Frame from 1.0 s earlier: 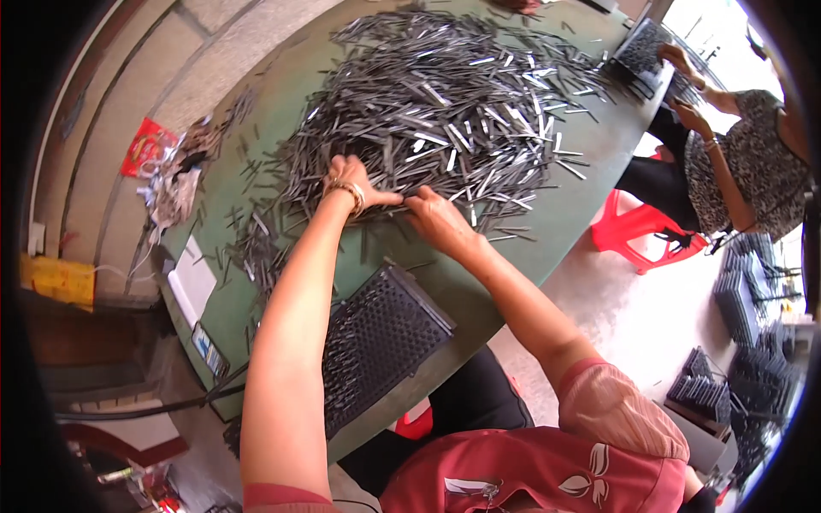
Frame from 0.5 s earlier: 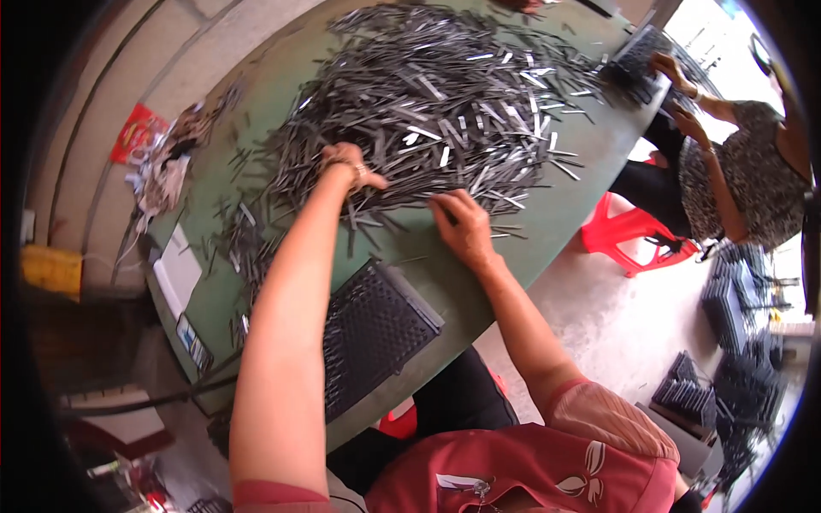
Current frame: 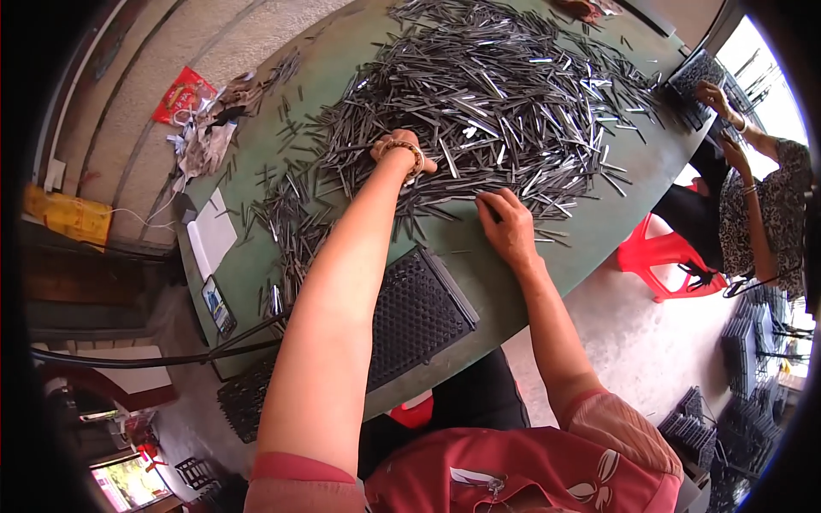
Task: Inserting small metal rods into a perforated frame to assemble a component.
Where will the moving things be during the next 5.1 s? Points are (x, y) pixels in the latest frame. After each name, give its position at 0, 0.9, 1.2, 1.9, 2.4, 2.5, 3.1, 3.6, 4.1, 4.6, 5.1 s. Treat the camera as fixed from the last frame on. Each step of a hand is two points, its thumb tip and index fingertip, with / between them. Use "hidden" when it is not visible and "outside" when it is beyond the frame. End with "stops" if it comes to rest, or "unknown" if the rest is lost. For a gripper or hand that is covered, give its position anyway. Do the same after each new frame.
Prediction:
bunch of thin metal rods: hidden (348, 162) (351, 162) (362, 136) (406, 127) (416, 131) (409, 122) (441, 159) (430, 199) (384, 251) (398, 376)
left hand: (427, 168)/(400, 145) (330, 160)/(322, 163) (351, 143)/(353, 149) (377, 120)/(370, 122) (431, 115)/(419, 107) (446, 119)/(431, 109) (428, 112)/(409, 102) (454, 151)/(461, 143) (447, 200)/(457, 192) (408, 249)/(416, 222) (415, 379)/(422, 343)
right hand: (482, 203)/(484, 197) (477, 202)/(478, 195) (486, 204)/(486, 197) (485, 205)/(484, 198) (476, 122)/(450, 117) (468, 114)/(444, 108) (459, 124)/(436, 120) (449, 90)/(399, 118) (410, 110)/(401, 115) (385, 153)/(391, 161) (411, 292)/(409, 294)

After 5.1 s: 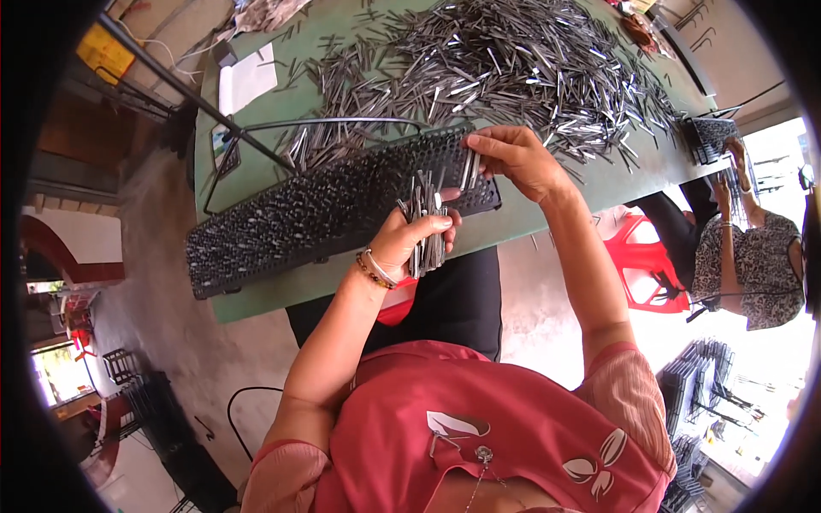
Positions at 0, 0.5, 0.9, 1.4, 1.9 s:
bunch of thin metal rods: (425, 223) (420, 280) (431, 255) stops
left hand: (447, 223)/(456, 200) (437, 273)/(445, 261) (447, 243)/(452, 232) stops
right hand: (473, 140)/(464, 148) (437, 244)/(434, 237) (447, 216)/(447, 205) (453, 213)/(450, 202) (468, 198)/(462, 186)

